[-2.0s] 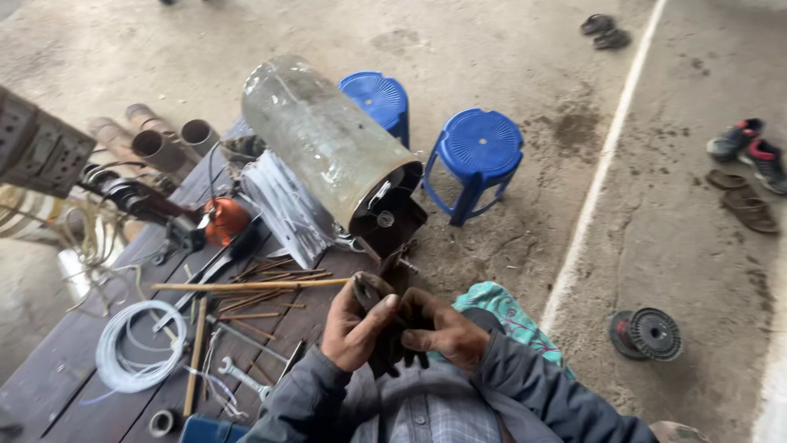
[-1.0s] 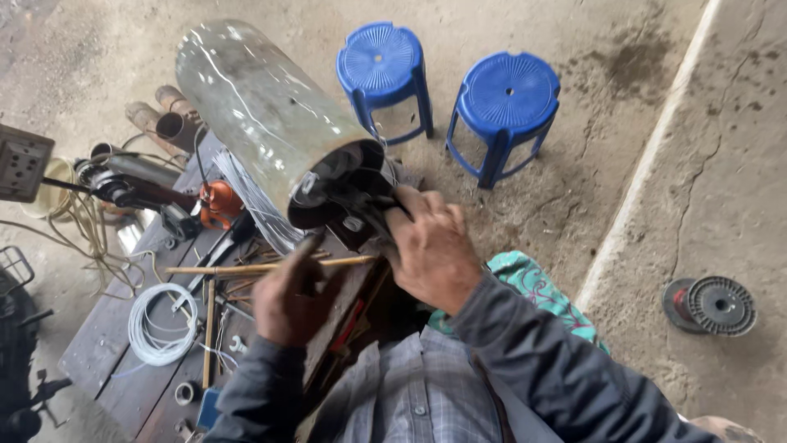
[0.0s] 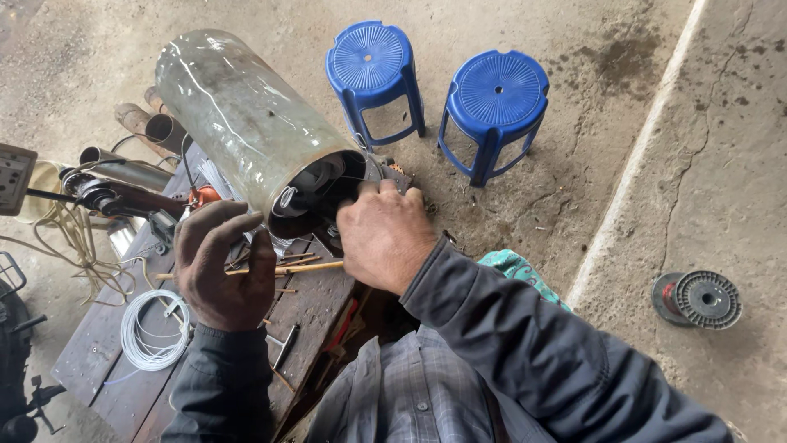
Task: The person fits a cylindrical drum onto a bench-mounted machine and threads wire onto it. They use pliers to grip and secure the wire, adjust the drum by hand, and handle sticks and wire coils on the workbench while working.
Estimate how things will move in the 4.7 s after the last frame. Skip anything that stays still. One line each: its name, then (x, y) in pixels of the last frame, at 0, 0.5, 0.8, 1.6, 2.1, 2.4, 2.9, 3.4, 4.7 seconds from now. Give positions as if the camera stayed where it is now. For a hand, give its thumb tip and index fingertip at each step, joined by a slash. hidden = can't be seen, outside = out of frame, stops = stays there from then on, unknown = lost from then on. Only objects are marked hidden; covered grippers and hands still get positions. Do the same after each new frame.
metal pliers: (334, 207) (325, 223) (332, 216) (325, 241) (396, 366) (436, 377) (338, 324) (321, 270) (326, 226)
white folded insulation strip: hidden hidden hidden hidden (315, 291) (320, 366) (252, 265) stops
left hand: (264, 230)/(255, 216) (274, 193)/(273, 158) (264, 207)/(261, 151) (272, 221)/(259, 157) (261, 232)/(247, 155) (241, 269)/(202, 182) (185, 338)/(134, 300) (278, 254)/(225, 184) (274, 195)/(268, 132)
right hand: (361, 242)/(367, 225) (358, 240)/(352, 225) (363, 235)/(355, 211) (355, 272)/(355, 242) (411, 404)/(420, 372) (471, 417)/(470, 387) (354, 347)/(363, 343) (312, 268)/(313, 277) (311, 247)/(318, 247)

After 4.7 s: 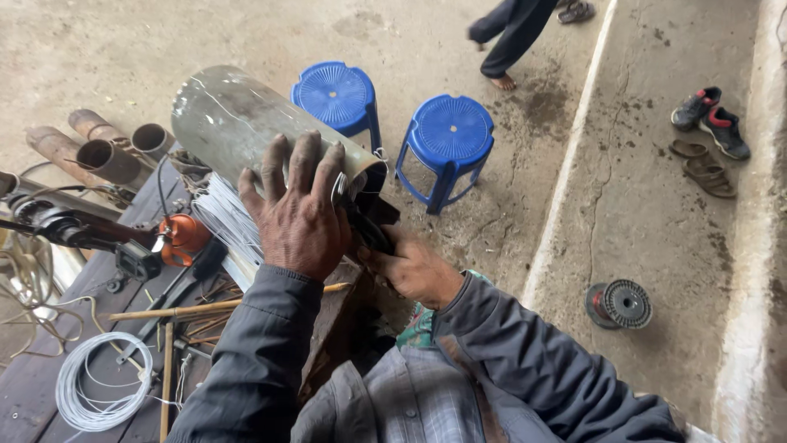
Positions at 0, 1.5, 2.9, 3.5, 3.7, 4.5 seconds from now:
metal pliers: (366, 231) (387, 241) (446, 244) (484, 313) (395, 326) (310, 309)
grey metal cylindrical drum: (271, 135) (276, 145) (309, 159) (295, 164) stops
white folded insulation strip: hidden hidden (380, 204) (446, 296) (331, 326) (241, 336)
left hand: (331, 204)/(337, 151) (342, 171)/(336, 159) (350, 180)/(344, 152) (360, 265)/(305, 197) (307, 312)/(255, 274) (257, 353)/(236, 321)
right hand: (357, 249)/(356, 250) (389, 227)/(386, 236) (461, 261)/(455, 267) (482, 329)/(475, 319) (419, 344)/(421, 327) (347, 299)/(347, 292)

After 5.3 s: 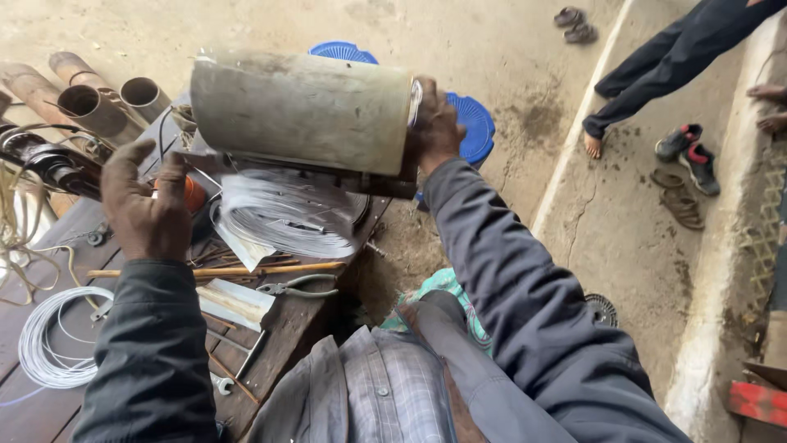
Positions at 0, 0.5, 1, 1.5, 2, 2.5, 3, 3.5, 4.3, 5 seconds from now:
grey metal cylindrical drum: (305, 113) (318, 96) (301, 112) (281, 131) (297, 131) (305, 135) (297, 137) (275, 120) (273, 114) (314, 134)
bundle of white wire coils: (289, 215) (310, 207) (334, 169) (364, 122) stops
left hand: (179, 162)/(155, 148) (234, 206)/(214, 189) unknown
right hand: (399, 122)/(412, 90) (446, 157)/(459, 148) (388, 276)/(397, 250) (358, 235)/(356, 216) (351, 173)/(334, 155) (346, 168)/(337, 160) (336, 171)/(333, 170) (314, 178)/(314, 162) (334, 179)/(334, 172) (331, 135)/(345, 132)

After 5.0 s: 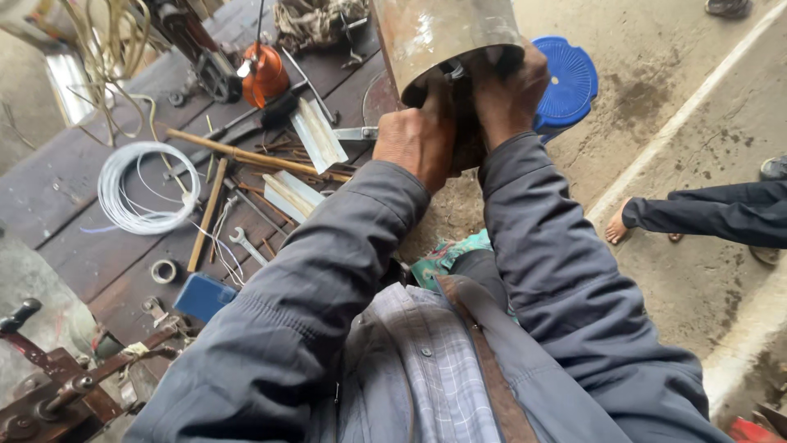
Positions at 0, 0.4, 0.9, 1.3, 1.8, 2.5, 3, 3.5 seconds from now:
grey metal cylindrical drum: (445, 39) (449, 53) (432, 1) outside outside outside outside (477, 6)
left hand: (444, 131)/(440, 71) (452, 147)/(429, 74) (411, 105)/(369, 85) (417, 81)/(389, 59) (412, 80)/(382, 60) (415, 61)/(389, 58) (436, 73)/(389, 41) (289, 286)/(282, 284)
right hand: (470, 44)/(485, 46) (467, 60)/(506, 52) (449, 57)/(482, 48) (436, 84)/(480, 62) (436, 85)/(470, 60) (436, 74)/(483, 42) (453, 41)/(502, 24) (497, 230)/(506, 224)

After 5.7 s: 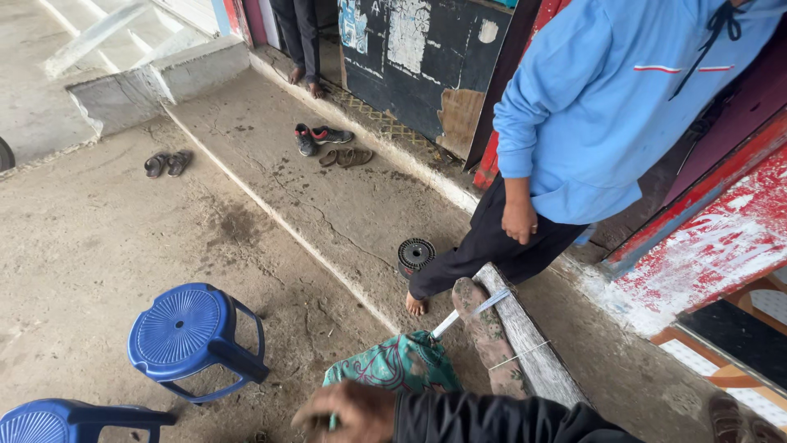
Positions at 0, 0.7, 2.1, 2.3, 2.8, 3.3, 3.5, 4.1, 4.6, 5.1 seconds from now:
thin short wooden stick: hidden (298, 395) outside outside outside outside outside hidden hidden hidden
left hand: (302, 420)/(302, 411) (347, 386)/(346, 380) outside outside outside outside outside outside outside outside
right hand: (314, 430)/(310, 420) (355, 402)/(346, 395) outside outside outside outside outside outside outside outside

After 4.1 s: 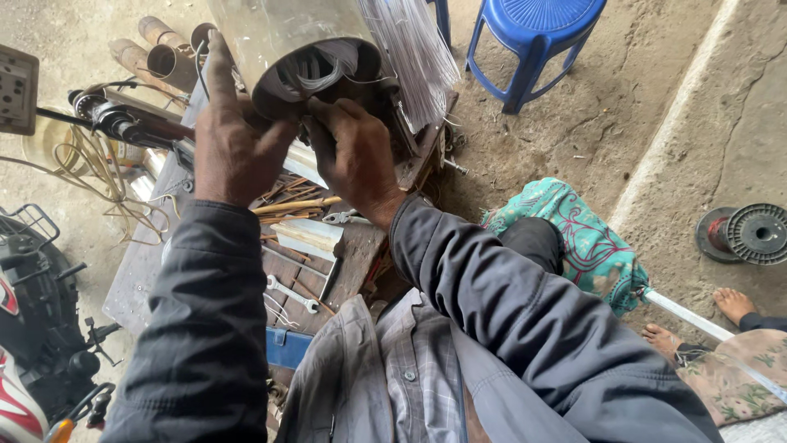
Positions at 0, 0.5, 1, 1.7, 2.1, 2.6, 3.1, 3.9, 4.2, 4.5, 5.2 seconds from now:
grey metal cylindrical drum: (295, 43) (284, 72) (299, 86) (297, 91) (297, 91) (297, 91) (297, 91) (297, 91) outside (284, 3) (294, 21)
long bamboo stick: (293, 206) (293, 206) (293, 206) (293, 206) (293, 206) (284, 208) (342, 249) (531, 222) (547, 211) (534, 192) (525, 204)
left hand: (289, 110)/(204, 35) (271, 86)/(227, 51) (261, 97)/(230, 65) (273, 121)/(247, 101) (328, 257)/(321, 248) (308, 279)/(306, 274) (270, 225)/(287, 223) (314, 2)/outside outside outside outside
right hand: (309, 122)/(310, 102) (297, 94)/(298, 82) (311, 119)/(304, 93) (315, 118)/(318, 86) (419, 219)/(420, 209) (367, 200)/(370, 184) (474, 243)/(473, 232) (534, 235)/(526, 207) (513, 211)/(496, 165) (492, 186)/(470, 140) (481, 198)/(457, 148)

